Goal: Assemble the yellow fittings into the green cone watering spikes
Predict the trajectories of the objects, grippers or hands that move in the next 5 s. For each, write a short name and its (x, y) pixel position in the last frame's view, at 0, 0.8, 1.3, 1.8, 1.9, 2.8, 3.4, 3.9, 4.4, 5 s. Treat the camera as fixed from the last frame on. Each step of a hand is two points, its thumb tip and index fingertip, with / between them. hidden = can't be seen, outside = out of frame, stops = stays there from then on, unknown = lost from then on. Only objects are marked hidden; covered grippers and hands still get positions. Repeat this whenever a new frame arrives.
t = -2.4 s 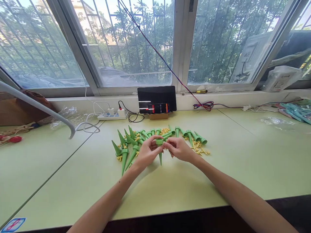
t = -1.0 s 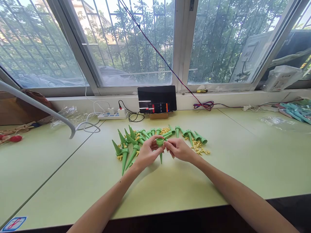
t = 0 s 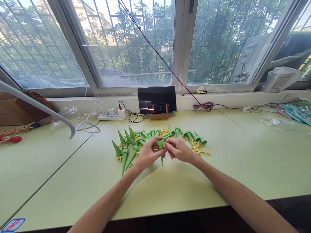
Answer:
green cone watering spike: (161, 151) (163, 150) (164, 148) (164, 142) (163, 142) (160, 142) (162, 148) (161, 150) (154, 154) (154, 154)
left hand: (170, 150)/(166, 141) (169, 150)/(165, 140) (167, 144)/(164, 137) (167, 146)/(167, 141) (166, 146)/(166, 142) (165, 142)/(164, 143) (167, 149)/(160, 155) (168, 153)/(164, 156) (158, 140)/(158, 143) (147, 137)/(146, 139)
right hand: (165, 144)/(169, 151) (165, 143)/(169, 150) (166, 139)/(171, 148) (166, 137)/(172, 150) (166, 138)/(172, 151) (169, 135)/(173, 146) (166, 140)/(167, 143) (164, 146)/(168, 151) (165, 141)/(166, 145) (165, 143)/(168, 149)

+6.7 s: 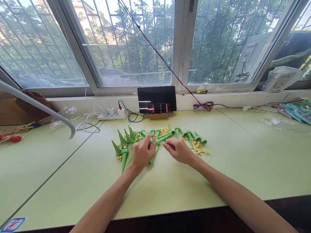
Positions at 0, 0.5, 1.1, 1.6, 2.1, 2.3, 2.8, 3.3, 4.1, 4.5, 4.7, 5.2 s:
green cone watering spike: (154, 154) (157, 152) (160, 150) (163, 149) (167, 147) (167, 147) (167, 148) (165, 149) (166, 151) (165, 150) (164, 148) (162, 146)
left hand: (154, 139)/(154, 139) (160, 149)/(160, 152) (160, 151)/(163, 148) (167, 150)/(167, 143) (167, 152)/(168, 147) (167, 152)/(168, 149) (167, 152)/(165, 153) (166, 151)/(162, 153) (166, 150)/(163, 155) (166, 149)/(162, 154) (167, 148)/(162, 152) (168, 144)/(161, 150)
right hand: (165, 144)/(172, 151) (164, 147)/(169, 153) (164, 148)/(169, 154) (164, 143)/(170, 150) (169, 138)/(173, 145) (169, 139)/(171, 145) (168, 141)/(167, 146) (165, 144)/(168, 148) (167, 142)/(169, 147) (168, 139)/(167, 144) (169, 137)/(169, 141) (181, 134)/(181, 136)

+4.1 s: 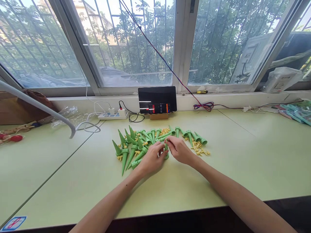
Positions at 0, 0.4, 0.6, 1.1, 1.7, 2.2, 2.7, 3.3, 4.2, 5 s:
green cone watering spike: (166, 151) (165, 150) (164, 148) stops
small yellow fitting: hidden hidden hidden hidden hidden hidden (172, 137) (164, 146) stops
left hand: (166, 150)/(163, 156) (166, 150)/(162, 154) (167, 148)/(162, 152) (168, 144)/(161, 150) (166, 142)/(163, 149) (165, 142)/(164, 149) (165, 142)/(163, 149) (165, 142)/(162, 149) (168, 147)/(163, 151) (168, 147)/(162, 152)
right hand: (167, 142)/(169, 148) (168, 139)/(167, 144) (169, 137)/(169, 141) (181, 134)/(181, 136) (184, 142)/(182, 141) (184, 144)/(183, 143) (175, 138)/(173, 139) (166, 147)/(165, 148) stops

